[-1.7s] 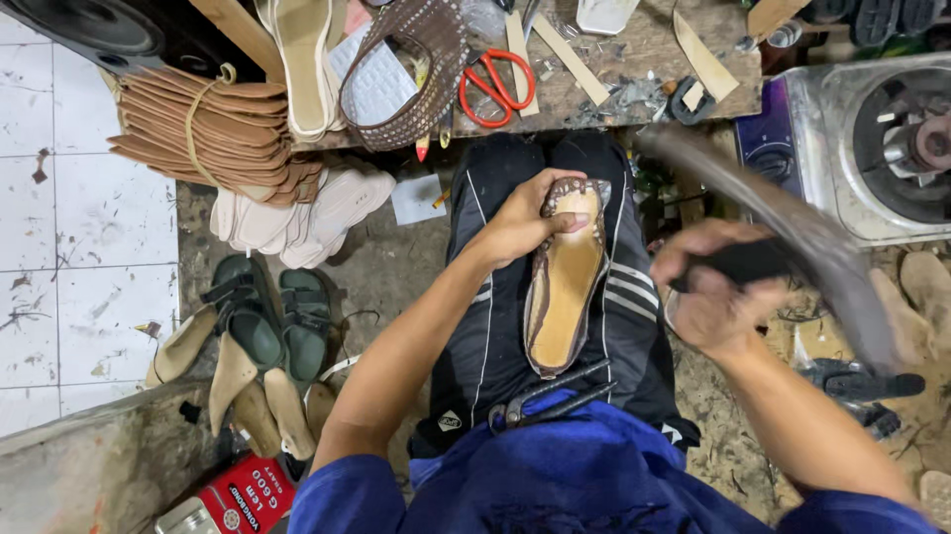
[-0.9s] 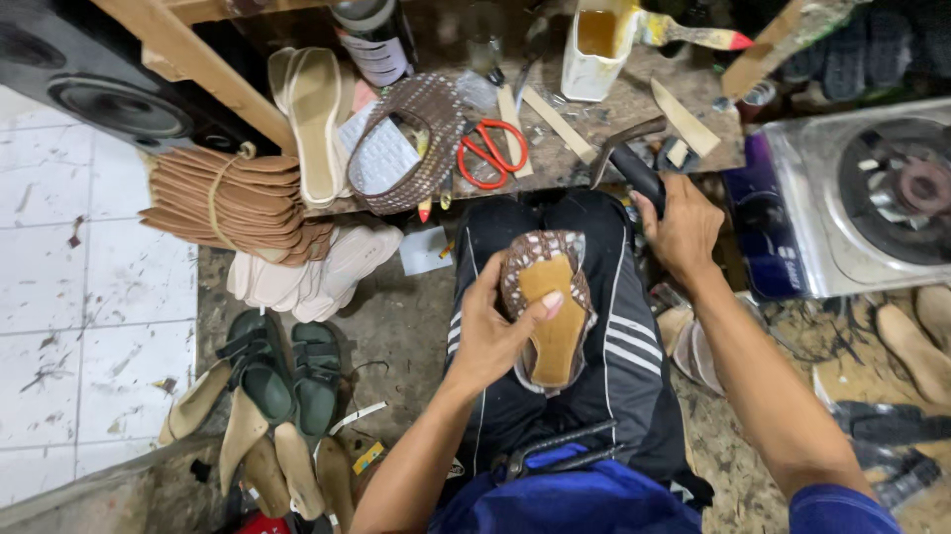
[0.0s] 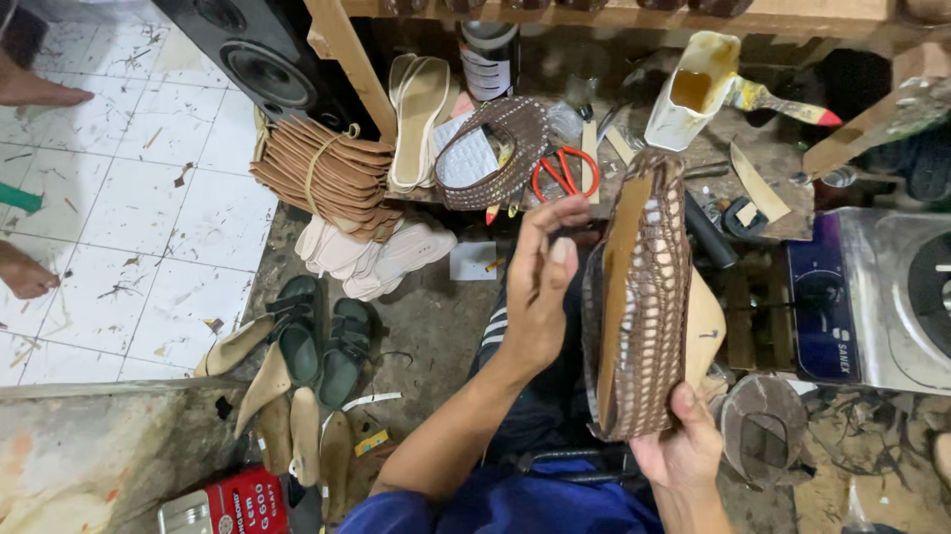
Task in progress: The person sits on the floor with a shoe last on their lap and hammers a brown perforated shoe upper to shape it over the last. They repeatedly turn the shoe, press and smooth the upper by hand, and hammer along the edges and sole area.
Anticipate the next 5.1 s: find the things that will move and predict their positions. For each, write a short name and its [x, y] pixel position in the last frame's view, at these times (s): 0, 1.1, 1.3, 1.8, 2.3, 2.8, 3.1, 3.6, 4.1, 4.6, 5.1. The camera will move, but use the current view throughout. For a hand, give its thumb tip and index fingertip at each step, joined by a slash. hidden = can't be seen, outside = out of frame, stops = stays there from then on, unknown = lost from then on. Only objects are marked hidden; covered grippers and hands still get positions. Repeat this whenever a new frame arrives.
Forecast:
brown perforated shoe on wooden last: [648, 300] [585, 321] [571, 299] [578, 230] [593, 249] [636, 266] [631, 264] [622, 257] [595, 246] [607, 261] [577, 245]
dark metal pincers: [572, 466] [572, 466] [572, 466] [542, 468] [661, 342] [704, 307] [703, 303] [679, 265] [644, 252] [665, 274] [616, 262]
left hand: [584, 258]/[584, 204] [535, 241]/[562, 214] [561, 238]/[561, 202] [585, 214]/[552, 176] [548, 225]/[565, 189] [625, 271]/[650, 229] [611, 254]/[637, 217] [601, 240]/[625, 196] [594, 220]/[611, 180] [588, 241]/[592, 162] [564, 226]/[572, 155]
right hand: [687, 395]/[658, 350] [656, 356]/[615, 337] [634, 350]/[588, 347] [535, 480]/[543, 434] [626, 376]/[623, 351] [691, 358]/[683, 335] [668, 333]/[697, 315] [698, 320]/[687, 278] [629, 286]/[639, 264] [632, 304]/[651, 286] [625, 297]/[629, 285]

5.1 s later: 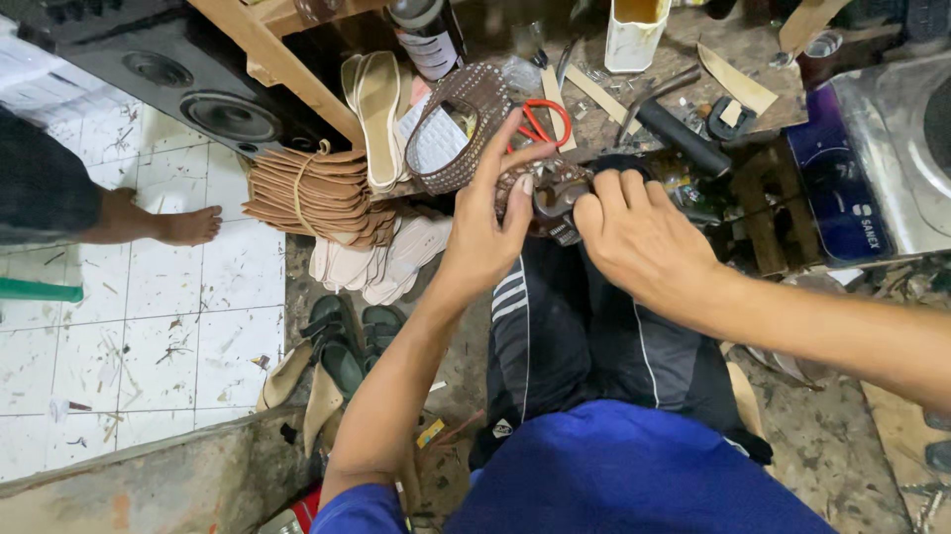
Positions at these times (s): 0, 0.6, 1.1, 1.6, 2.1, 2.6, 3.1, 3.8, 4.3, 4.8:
brown perforated shoe on wooden last: [545, 196] [554, 202] [563, 211] [548, 208] [528, 229] [528, 234] [558, 227] [549, 229] [541, 235] [528, 235]
dark metal pincers: [574, 202] [569, 214] [582, 228] [557, 242] [579, 203] [590, 230] [612, 300] [565, 284] [548, 293] [530, 301]
left hand: [527, 181]/[513, 107] [525, 189]/[511, 125] [522, 214]/[508, 137] [510, 209]/[496, 147] [518, 217]/[509, 161] [513, 230]/[507, 168] [535, 256]/[529, 187] [511, 262]/[521, 222] [502, 268]/[506, 229] [506, 269]/[506, 232]
right hand: [614, 235]/[613, 221] [576, 238]/[580, 207] [571, 266]/[582, 255] [591, 270]/[583, 252] [543, 228]/[563, 201] [574, 265]/[575, 254] [578, 321]/[555, 317] [563, 311]/[567, 299] [542, 314]/[554, 305] [522, 314]/[532, 293]

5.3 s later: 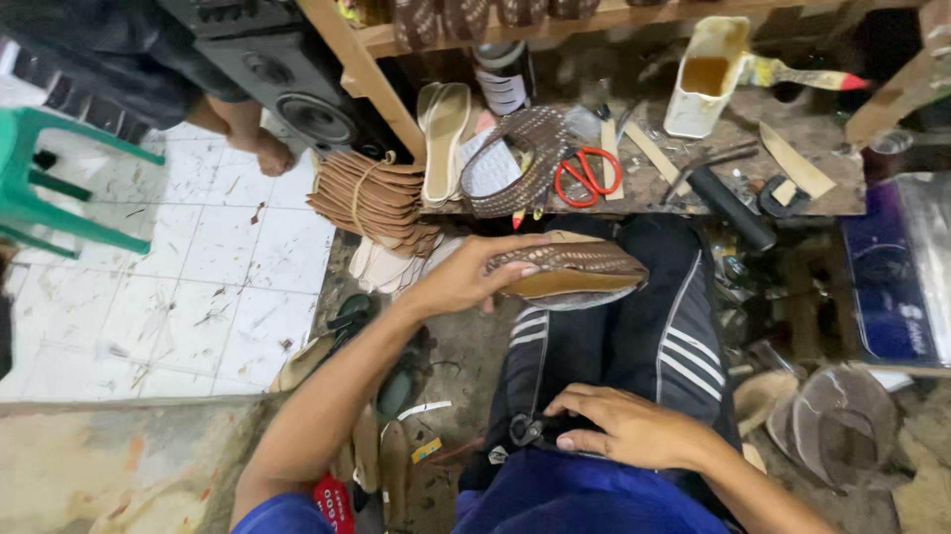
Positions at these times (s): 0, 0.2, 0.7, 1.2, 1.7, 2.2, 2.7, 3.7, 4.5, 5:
brown perforated shoe on wooden last: [569, 270] [591, 322] [598, 334] [618, 329] [630, 334] [629, 348] [630, 340] [627, 336] [634, 361] [611, 318]
black-handled cobbler's hammer: [718, 196] [718, 196] [717, 216] [728, 306] [733, 345] [669, 297] [721, 322] [674, 270] [732, 189] [725, 197]
left hand: [527, 275]/[548, 243] [581, 306]/[607, 297] [616, 287]/[621, 288] [616, 231]/[653, 266] [616, 225]/[657, 266] [617, 220]/[650, 240] [615, 218]/[663, 260] [608, 209]/[660, 243] [651, 345]/[647, 311] [581, 286]/[608, 245]
right hand: [559, 446]/[550, 416] [615, 428]/[597, 414] [733, 253]/[747, 230] [707, 343]/[720, 337] [695, 357]/[701, 350] [666, 321]/[687, 303] [683, 312]/[693, 293] [659, 303]/[675, 293] [734, 211]/[766, 200] [684, 325]/[659, 295]

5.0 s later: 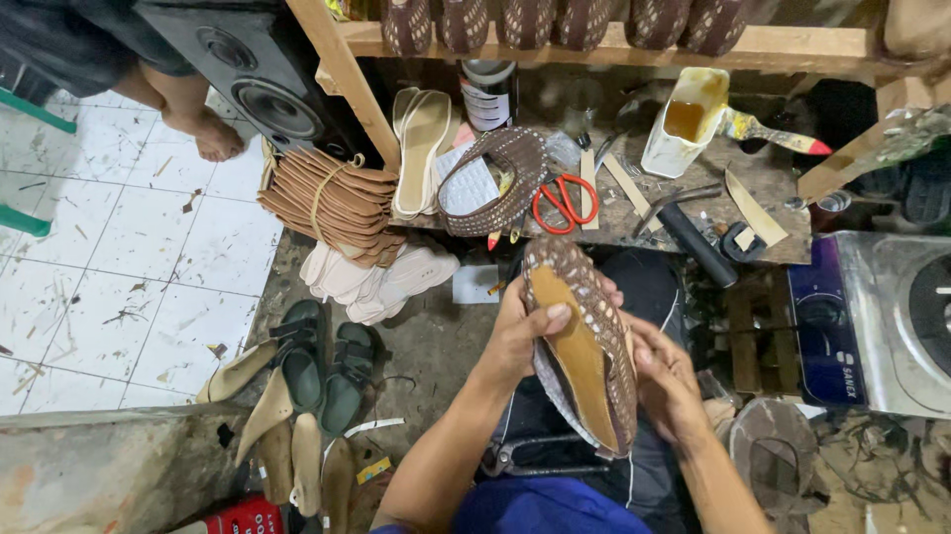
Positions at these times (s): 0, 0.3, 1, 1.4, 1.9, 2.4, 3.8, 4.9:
brown perforated shoe on wooden last: [581, 344] [649, 320] [596, 304] [589, 301] [647, 356] [599, 364] [600, 363] [597, 370]
dark metal pincers: [539, 455] [539, 455] [539, 455] [539, 455] [539, 455] [539, 455] [643, 444] [604, 471]
left hand: [562, 315]/[587, 274] [598, 286]/[588, 232] [571, 351]/[576, 284] [568, 337]/[558, 273] [566, 362]/[563, 361] [604, 371]/[603, 286] [606, 332]/[610, 283] [602, 354]/[607, 298]
right hand: [646, 353]/[621, 321] [700, 395]/[666, 373] [575, 408]/[631, 364] [561, 436]/[629, 385] [634, 400]/[704, 320] [598, 357]/[620, 294] [613, 453]/[628, 454] [590, 492]/[592, 474]

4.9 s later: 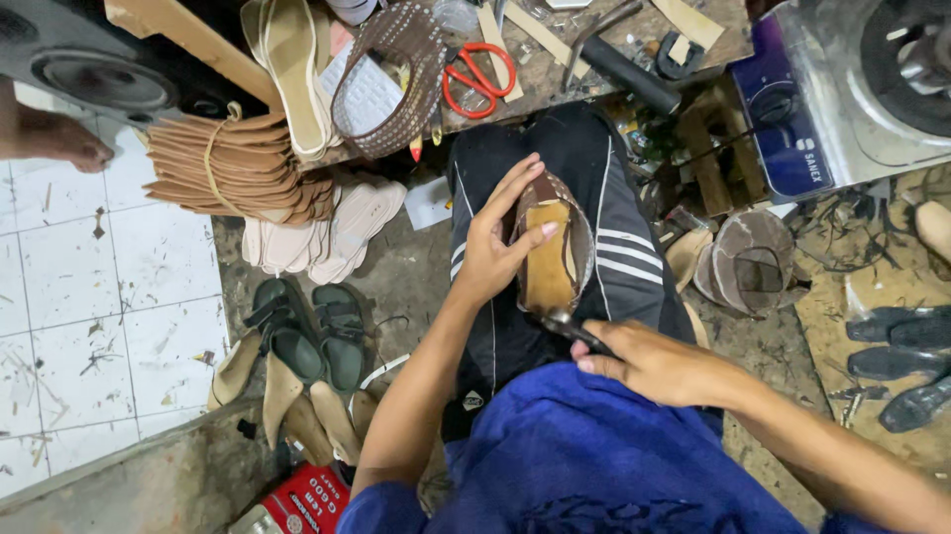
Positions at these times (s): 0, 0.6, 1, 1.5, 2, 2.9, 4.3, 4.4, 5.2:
brown perforated shoe on wooden last: [553, 246] [567, 287] [555, 284] [545, 299] [545, 293] [560, 253] [562, 273] [563, 270] [555, 290]
dark metal pincers: [585, 340] [576, 386] [576, 386] [576, 386] [576, 386] [599, 331] [604, 392] stops
left hand: [553, 228]/[541, 168] [574, 326]/[524, 207] [566, 283]/[542, 195] [545, 304]/[540, 251] [546, 279]/[535, 216] [561, 234]/[557, 176] [553, 280]/[565, 228] [556, 278]/[568, 226] [562, 331]/[536, 218]
right hand: [579, 363]/[579, 345] [634, 276]/[597, 263] [528, 258]/[548, 247] [534, 284]/[539, 252] [534, 252]/[545, 234] [584, 359]/[591, 350] [584, 270]/[575, 230] [589, 270]/[579, 229] [597, 318]/[594, 290]

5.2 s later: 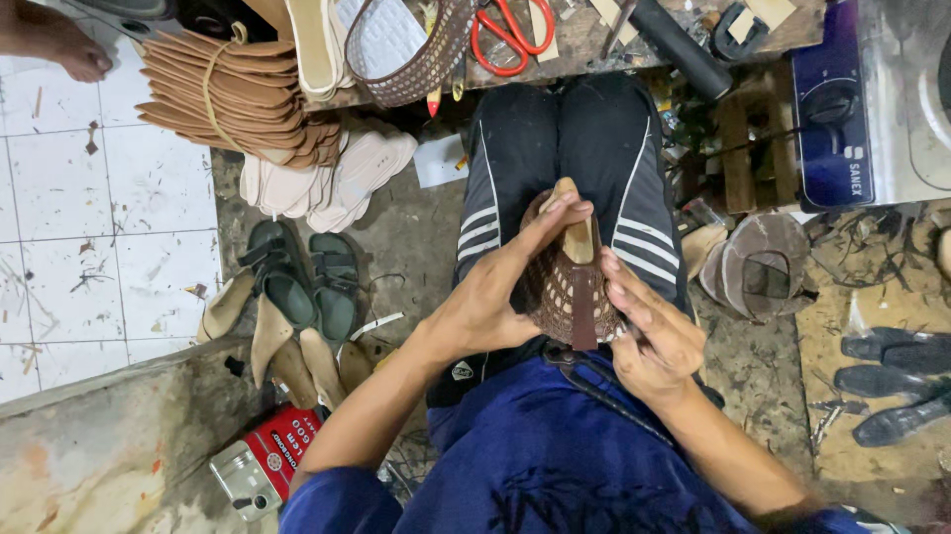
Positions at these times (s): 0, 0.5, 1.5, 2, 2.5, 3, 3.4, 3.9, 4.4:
brown perforated shoe on wooden last: [571, 274] [593, 266] [574, 223] [578, 231] [574, 267] [597, 244] [578, 235] [577, 251] [576, 257]
left hand: [571, 317]/[564, 195] [590, 311]/[596, 208] [573, 179]/[606, 114] [582, 250]/[532, 159] [584, 291]/[482, 205] [598, 280]/[601, 198] [582, 214]/[586, 151] [579, 225]/[581, 166] [578, 232]/[581, 175]
right hand: [610, 309]/[612, 280] [640, 294]/[640, 261] [596, 187]/[579, 156] [604, 253]/[619, 217] [612, 320]/[628, 291] [643, 266]/[649, 229] [609, 179]/[583, 127] [576, 195]/[572, 177] [586, 208]/[577, 180]

